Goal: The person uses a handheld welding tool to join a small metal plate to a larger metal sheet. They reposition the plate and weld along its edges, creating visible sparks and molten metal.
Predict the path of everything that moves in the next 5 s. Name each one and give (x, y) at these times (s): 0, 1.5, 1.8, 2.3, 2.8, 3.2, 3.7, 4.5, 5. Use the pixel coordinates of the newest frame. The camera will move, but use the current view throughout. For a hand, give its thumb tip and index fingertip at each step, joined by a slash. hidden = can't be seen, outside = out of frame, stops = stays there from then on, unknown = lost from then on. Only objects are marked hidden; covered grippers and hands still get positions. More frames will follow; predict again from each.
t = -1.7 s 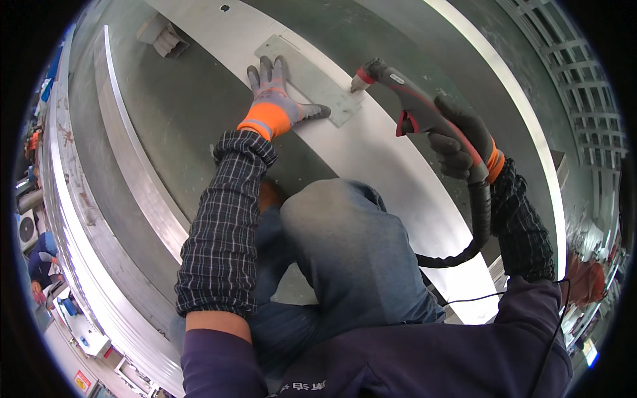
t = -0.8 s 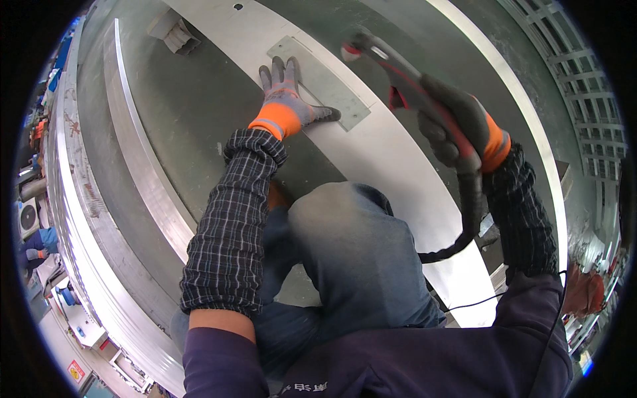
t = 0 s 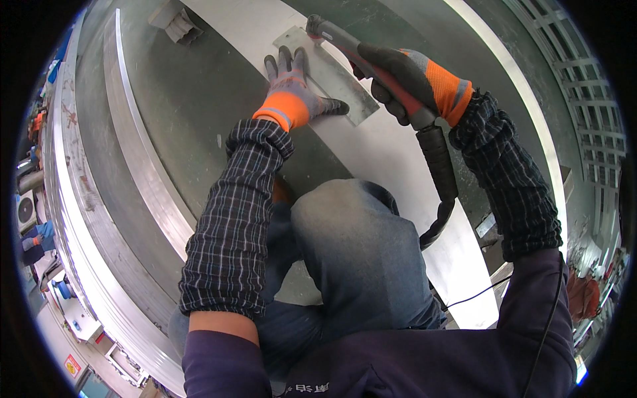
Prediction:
red and black handheld torch: (372, 68) (401, 100) (409, 108) (419, 118) (428, 130) (434, 140) (437, 146) (453, 126) (442, 102)
small rectangular metal plate: (328, 74) (328, 74) (328, 73) (329, 74) (329, 73) (328, 72) (327, 72) (308, 74) (269, 56)
left hand: (339, 110)/(297, 50) (339, 108)/(295, 50) (339, 108)/(296, 49) (339, 107)/(295, 49) (340, 107)/(295, 49) (337, 105)/(295, 48) (338, 106)/(294, 49) (335, 90)/(281, 52) (257, 87)/(240, 78)
right hand: (366, 48)/(361, 74) (407, 86)/(400, 115) (416, 96)/(404, 123) (431, 111)/(412, 131) (440, 123)/(423, 144) (448, 137)/(429, 155) (454, 148)/(432, 160) (467, 121)/(437, 131) (445, 104)/(419, 111)

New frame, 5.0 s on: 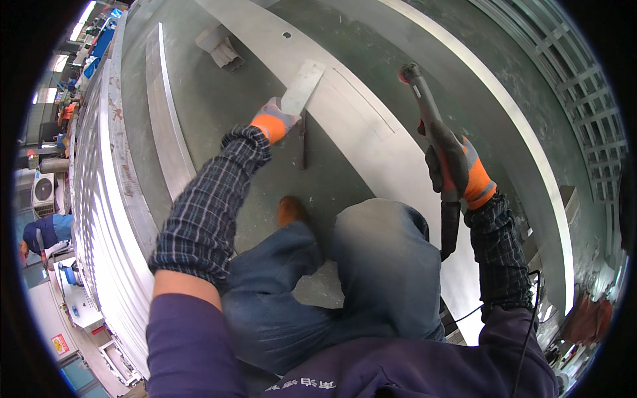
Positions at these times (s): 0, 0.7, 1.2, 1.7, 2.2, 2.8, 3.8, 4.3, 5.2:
red and black handheld torch: (434, 126) (401, 79) (338, 101) (307, 109) (332, 101) (327, 96) (325, 97) (323, 98) (318, 101)
left hand: (291, 117)/(276, 108) (292, 92)/(277, 89) (294, 91)/(286, 95) (291, 82)/(295, 90) (300, 91)/(290, 93) (300, 88)/(288, 90) stops
right hand: (434, 126)/(418, 136) (398, 76)/(399, 99) (341, 91)/(333, 113) (303, 106)/(308, 124) (335, 88)/(326, 109) (329, 82)/(322, 104) (328, 84)/(319, 104) (327, 85)/(317, 105) (321, 90)/(311, 109)

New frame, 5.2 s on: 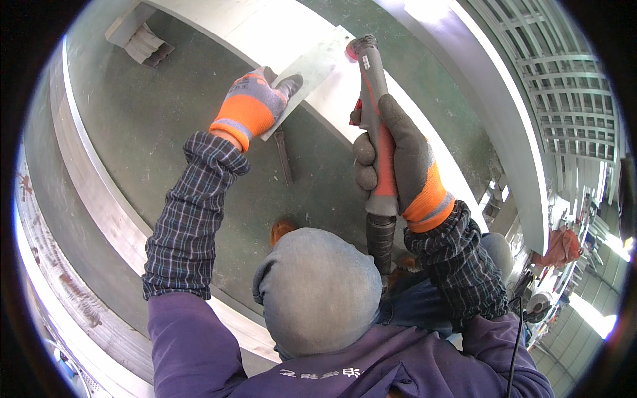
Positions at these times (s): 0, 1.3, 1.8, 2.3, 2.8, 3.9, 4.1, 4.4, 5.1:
red and black handheld torch: (376, 115) (474, 184) (455, 212) (451, 209) (451, 206) (448, 203) (448, 202) (448, 204) (445, 209)
small rectangular metal plate: (306, 78) (369, 129) (380, 155) (389, 161) stops
left hand: (297, 78)/(264, 74) (353, 139)/(338, 141) (363, 172)/(356, 176) (371, 172)/(365, 179) (371, 170)/(366, 175) (370, 170)/(367, 172) (369, 171)/(366, 173) stops
right hand: (388, 101)/(358, 123) (490, 188)/(452, 183) (471, 217)/(435, 213) (469, 211)/(429, 210) (467, 208)/(433, 205) (463, 206)/(427, 203) (463, 206)/(426, 203) (463, 208)/(426, 209) (460, 212)/(424, 214)

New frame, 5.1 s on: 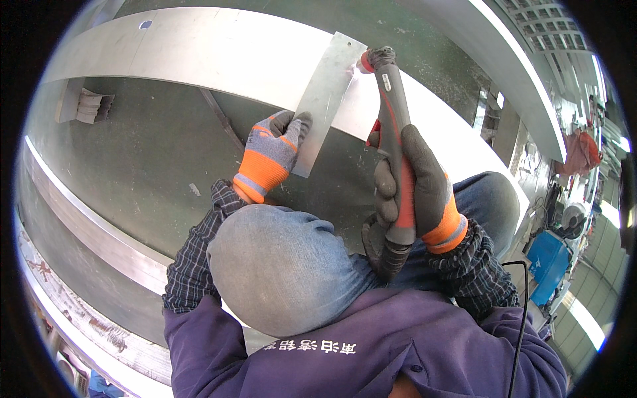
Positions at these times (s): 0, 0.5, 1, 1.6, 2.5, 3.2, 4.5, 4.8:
red and black handheld torch: (396, 130) (394, 135) (392, 139) (472, 97) (409, 9) (409, 21) (362, 43) (355, 46)
small rectangular metal plate: (323, 100) (322, 100) (322, 101) (238, 71) (280, 74) stops
left hand: (307, 119)/(305, 127) (305, 119)/(303, 126) (305, 120)/(304, 126) (253, 112)/(256, 103) (303, 84)/(303, 100) (284, 104)/(273, 56) (238, 91)/(200, 67) (236, 93)/(197, 71)
right hand: (413, 127)/(375, 145) (411, 133)/(372, 147) (409, 137)/(368, 152) (496, 95)/(435, 99) outside/(397, 24) (429, 15)/(391, 34) (370, 78)/(363, 53) (364, 79)/(355, 49)

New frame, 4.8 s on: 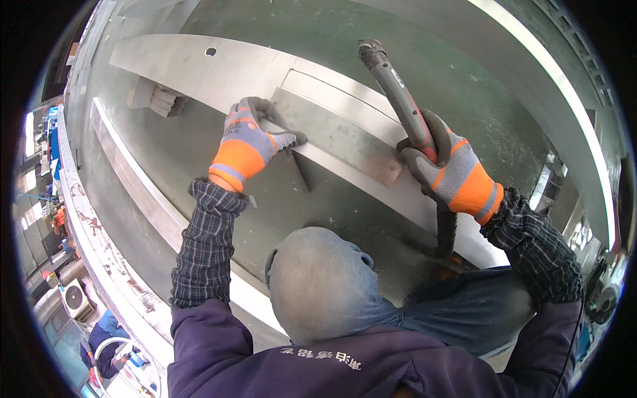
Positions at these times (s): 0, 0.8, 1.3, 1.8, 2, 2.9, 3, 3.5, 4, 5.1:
red and black handheld torch: (409, 113) (499, 86) (429, 98) (480, 154) (479, 160) (467, 109) (457, 99) (466, 147) (418, 68) (346, 96)
left hand: (295, 137)/(261, 107) (350, 162)/(290, 114) (349, 157)/(287, 109) (345, 158)/(279, 107) (344, 159)/(278, 108) (344, 159)/(276, 108) (346, 157)/(279, 106) stops
right hand: (410, 154)/(410, 114) (522, 162)/(482, 87) (433, 79)/(421, 110) (497, 141)/(474, 165) (495, 145)/(471, 169) (488, 79)/(480, 148) (475, 63)/(472, 133) (484, 126)/(468, 169) (414, 36)/(395, 79) (329, 86)/(346, 104)

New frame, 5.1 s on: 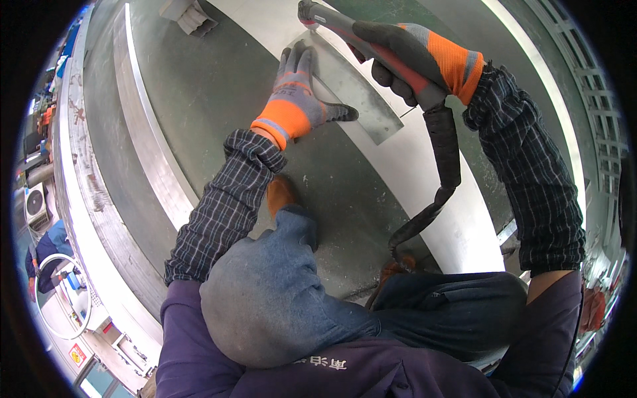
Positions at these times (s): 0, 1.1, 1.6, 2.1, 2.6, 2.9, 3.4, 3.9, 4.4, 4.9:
red and black handheld torch: (370, 47) (374, 47) (376, 48) (396, 56) (448, 107) (444, 113) (385, 45) (369, 49) (369, 52) (381, 65)
right hand: (362, 28)/(366, 57) (365, 30)/(366, 60) (369, 28)/(367, 58) (408, 37)/(380, 58) (467, 92)/(451, 125) (466, 100)/(436, 120) (383, 25)/(379, 60) (365, 39)/(366, 63) (353, 42)/(373, 72) (378, 61)/(384, 81)

